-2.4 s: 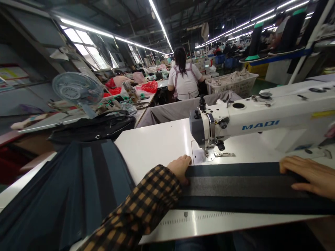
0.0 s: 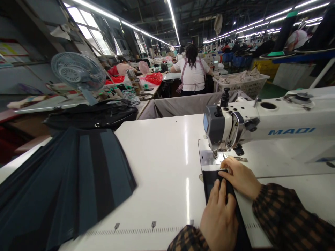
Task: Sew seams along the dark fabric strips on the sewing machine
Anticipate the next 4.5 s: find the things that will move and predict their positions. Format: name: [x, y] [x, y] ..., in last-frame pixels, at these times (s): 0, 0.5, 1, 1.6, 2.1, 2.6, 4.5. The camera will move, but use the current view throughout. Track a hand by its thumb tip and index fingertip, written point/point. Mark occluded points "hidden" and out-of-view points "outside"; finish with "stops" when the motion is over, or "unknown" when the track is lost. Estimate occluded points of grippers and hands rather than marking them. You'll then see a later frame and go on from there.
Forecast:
dark fabric strip: [237, 234] [239, 243] [239, 241] [235, 218] [233, 206] [236, 212] [244, 236]
left hand: [231, 214]/[235, 199] [218, 205]/[216, 188] [220, 202]/[219, 182] [218, 186]/[216, 169] [219, 177]/[215, 162] [220, 180]/[221, 172] [223, 195]/[220, 180]
right hand: [222, 171]/[222, 169] [232, 204]/[225, 186] [229, 200]/[222, 182] [229, 186]/[217, 171] [227, 176]/[216, 163] [227, 182]/[220, 168] [262, 225]/[251, 217]

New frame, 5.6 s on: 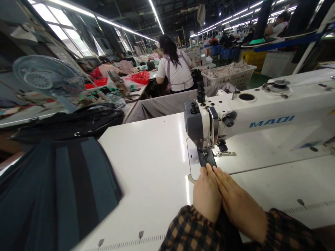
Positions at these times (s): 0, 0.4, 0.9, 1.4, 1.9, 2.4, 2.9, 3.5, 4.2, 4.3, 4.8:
dark fabric strip: [226, 227] [222, 218] [222, 214] [212, 192] [209, 182] [206, 159] [204, 155] [207, 160] [207, 159] [208, 158] [204, 157]
right hand: [223, 194]/[211, 175] [221, 191]/[210, 173] [220, 186]/[208, 170] [226, 201]/[214, 181] [214, 182]/[208, 166] [213, 188]/[209, 170] [215, 182]/[209, 166] [220, 182]/[213, 178] [218, 184]/[211, 183] [218, 184]/[211, 183] [211, 170]/[209, 170]

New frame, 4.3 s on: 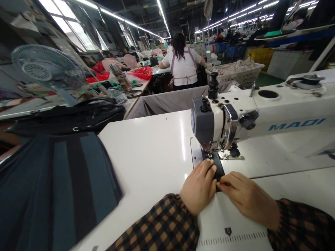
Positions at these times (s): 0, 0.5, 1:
dark fabric strip: [214, 161] [210, 159] [196, 131]
left hand: [215, 182]/[218, 170] [209, 178]/[213, 173] [210, 168]/[210, 158]
right hand: [226, 190]/[218, 189] [218, 174]/[214, 174] [220, 170]/[213, 168]

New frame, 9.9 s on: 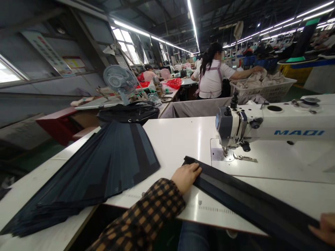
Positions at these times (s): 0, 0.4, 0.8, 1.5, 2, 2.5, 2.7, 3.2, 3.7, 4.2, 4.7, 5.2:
dark fabric strip: [256, 204] [231, 212] [242, 211] [245, 213] [243, 215] [241, 210] [242, 208] [236, 193] [236, 194] [239, 204] [239, 200] [245, 241]
left hand: [197, 177]/[204, 172] [232, 190]/[229, 181] [240, 198]/[241, 185] [241, 193]/[242, 178] [226, 184]/[227, 171] [229, 180]/[229, 167] [228, 177]/[228, 166] [225, 167]/[224, 157] unknown

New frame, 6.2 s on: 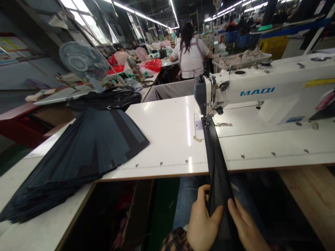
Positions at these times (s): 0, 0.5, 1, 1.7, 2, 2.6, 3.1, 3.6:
dark fabric strip: [221, 192] [220, 185] [217, 166] [210, 155] [210, 153] [206, 151] [206, 147] [207, 136]
left hand: [219, 203]/[214, 187] [215, 197]/[215, 189] [208, 147]/[206, 140] [205, 136]/[209, 142] [204, 140]/[207, 134] [203, 140]/[207, 130] [201, 137]/[206, 128] [205, 142]/[206, 131]
right hand: [232, 211]/[226, 201] [225, 199]/[220, 187] [228, 158]/[224, 153] [212, 149]/[207, 137] [214, 142]/[211, 132] [210, 143]/[206, 132] stops

